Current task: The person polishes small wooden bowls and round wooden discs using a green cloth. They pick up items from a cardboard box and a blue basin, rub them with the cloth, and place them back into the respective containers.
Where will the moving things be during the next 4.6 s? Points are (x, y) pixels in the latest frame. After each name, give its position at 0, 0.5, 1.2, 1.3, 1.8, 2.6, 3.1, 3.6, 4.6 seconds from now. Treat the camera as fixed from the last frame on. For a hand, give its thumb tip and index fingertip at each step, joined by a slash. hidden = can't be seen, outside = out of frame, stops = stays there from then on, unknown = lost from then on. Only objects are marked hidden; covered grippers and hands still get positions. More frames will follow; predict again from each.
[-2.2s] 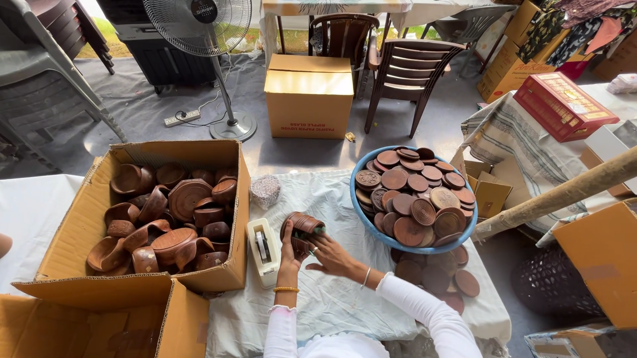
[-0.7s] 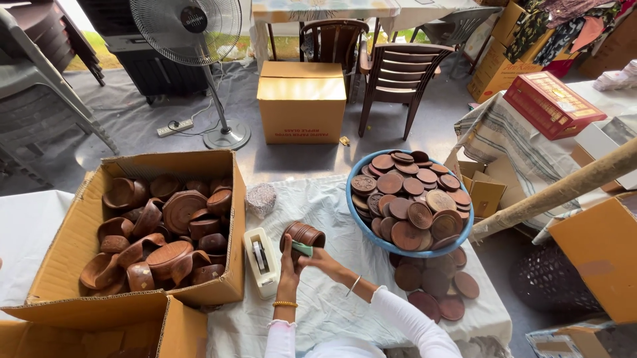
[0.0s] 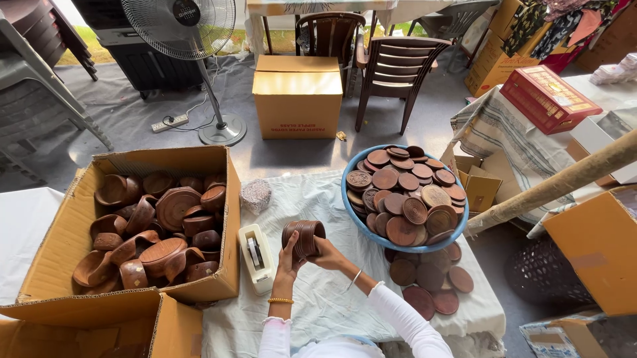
green cloth: (306, 237) (310, 232) (310, 261) (312, 266) (317, 260) hidden hidden hidden (316, 255)
right hand: (304, 258)/(300, 239) (305, 240)/(306, 231) (303, 264)/(299, 254) (302, 282)/(298, 260) (310, 255)/(301, 236) (313, 263)/(310, 253) (305, 264)/(304, 246) (308, 258)/(308, 247) (318, 246)/(305, 241)

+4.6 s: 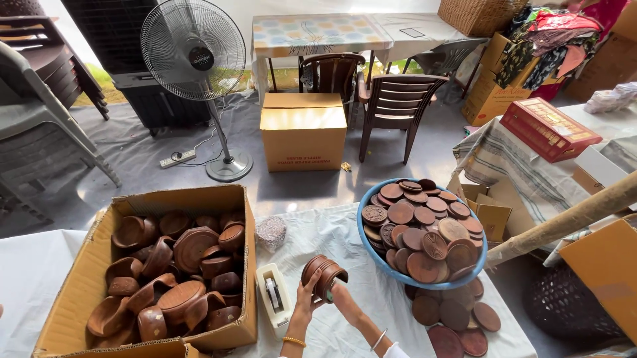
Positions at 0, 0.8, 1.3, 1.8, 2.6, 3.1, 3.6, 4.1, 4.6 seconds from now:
carved brown wooden bowl: (324, 276) (323, 273) (315, 283) stops
green cloth: (330, 292) (327, 295) (324, 296) (318, 300) hidden hidden (323, 299) (323, 297) (321, 305)
left hand: (317, 272)/(314, 271) (299, 272)/(322, 275) (303, 278)/(311, 277) (299, 278)/(306, 278) (305, 279)/(306, 279) stops
right hand: (332, 284)/(318, 278) (318, 297)/(323, 293) (310, 314)/(309, 300) (324, 282)/(306, 285) (305, 326)/(305, 301) (309, 323)/(309, 301) (345, 280)/(313, 274) (319, 303)/(307, 294) (341, 282)/(311, 286)

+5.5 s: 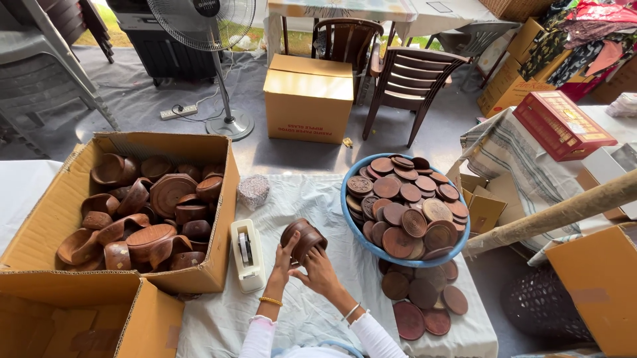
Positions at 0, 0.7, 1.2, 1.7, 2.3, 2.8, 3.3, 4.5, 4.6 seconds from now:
carved brown wooden bowl: (304, 241) (306, 245) (303, 246) (301, 244) (281, 237) (295, 238) (297, 241) (293, 241) (292, 240)
green cloth: hidden hidden hidden hidden (315, 237) hidden hidden (296, 248) (294, 248)
left hand: (296, 234)/(300, 234) (301, 239)/(295, 240) (298, 240)/(292, 241) (296, 240)/(290, 242) (260, 234)/(286, 229) (282, 234)/(297, 237) (283, 236)/(297, 237) (276, 233)/(293, 236) (274, 232)/(293, 235)
right hand: (288, 274)/(297, 261) (296, 266)/(294, 257) (293, 263)/(293, 267) (284, 284)/(294, 265) (319, 245)/(319, 238) (299, 255)/(297, 249) (302, 252)/(301, 246) (299, 258)/(299, 252) (298, 247)/(297, 244)

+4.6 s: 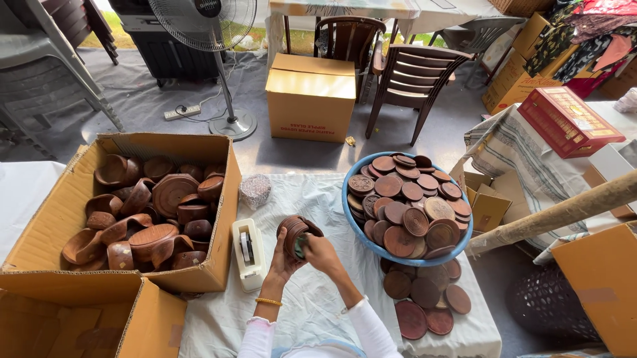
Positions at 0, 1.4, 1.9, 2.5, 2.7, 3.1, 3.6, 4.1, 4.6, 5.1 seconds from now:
carved brown wooden bowl: (299, 237) (299, 238) (297, 234) (292, 235) (298, 236) (304, 240) (305, 243) (305, 244) (307, 244) (308, 249)
green cloth: (301, 245) (297, 237) (309, 247) (320, 228) (307, 239) (308, 247) (310, 256) (311, 265) hidden hidden
left hand: (281, 229)/(299, 232) (278, 231)/(302, 230) (279, 230)/(302, 230) (271, 230)/(292, 232) (282, 231)/(299, 232) (291, 233)/(302, 234) (297, 236)/(297, 237) (296, 238)/(301, 238) (297, 237)/(299, 238) (303, 241)/(304, 245)
right hand: (304, 244)/(304, 241) (302, 244)/(306, 231) (301, 241)/(328, 230) (322, 239)/(324, 230) (307, 251)/(302, 241) (308, 256)/(302, 250) (303, 251)/(302, 237) (306, 248)/(303, 238) (312, 258)/(306, 251) (311, 264)/(309, 258)

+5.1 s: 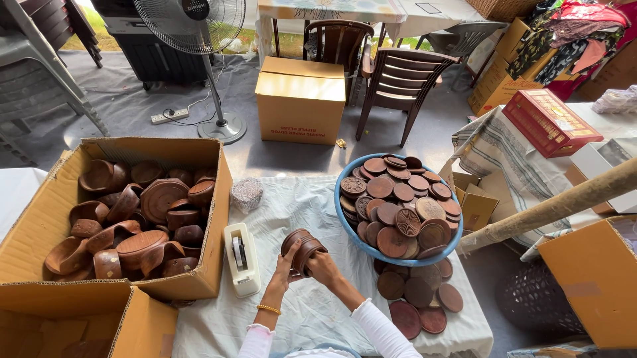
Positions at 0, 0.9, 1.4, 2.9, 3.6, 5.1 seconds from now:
carved brown wooden bowl: (304, 251) (304, 250) (306, 252) (305, 253) (297, 269) (300, 268)
left hand: (298, 242)/(299, 247) (302, 243)/(289, 248) (303, 245)/(292, 249) (304, 247)/(289, 250) (299, 257)/(283, 274) (306, 257)/(280, 268)
right hand: (306, 265)/(304, 260) (311, 268)/(304, 256) (309, 261)/(310, 244) (316, 251)/(306, 246) (304, 280)/(301, 272) (299, 281)/(301, 267)

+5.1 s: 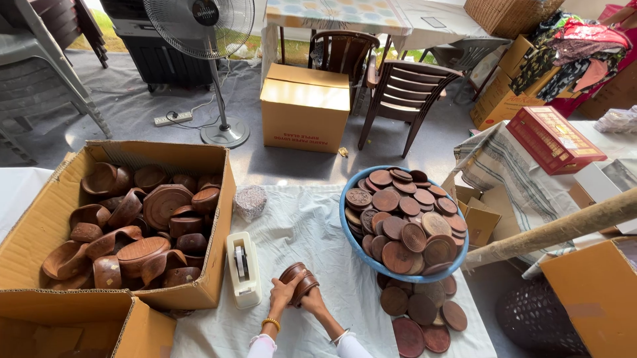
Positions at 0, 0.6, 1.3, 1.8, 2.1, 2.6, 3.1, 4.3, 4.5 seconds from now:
left hand: (305, 272)/(278, 281) (300, 267)/(277, 278) (301, 268)/(278, 280) (298, 264)/(277, 279) (296, 265)/(276, 280) (294, 266)/(274, 281) (296, 272)/(273, 283) (294, 271)/(274, 284) (291, 269)/(272, 283)
right hand: (297, 296)/(299, 280) (293, 296)/(297, 291) (298, 297)/(298, 288) (295, 292)/(289, 281) (295, 294)/(296, 288) (297, 297)/(291, 286) (293, 290)/(293, 279) (293, 298)/(296, 294) (292, 292)/(291, 283)

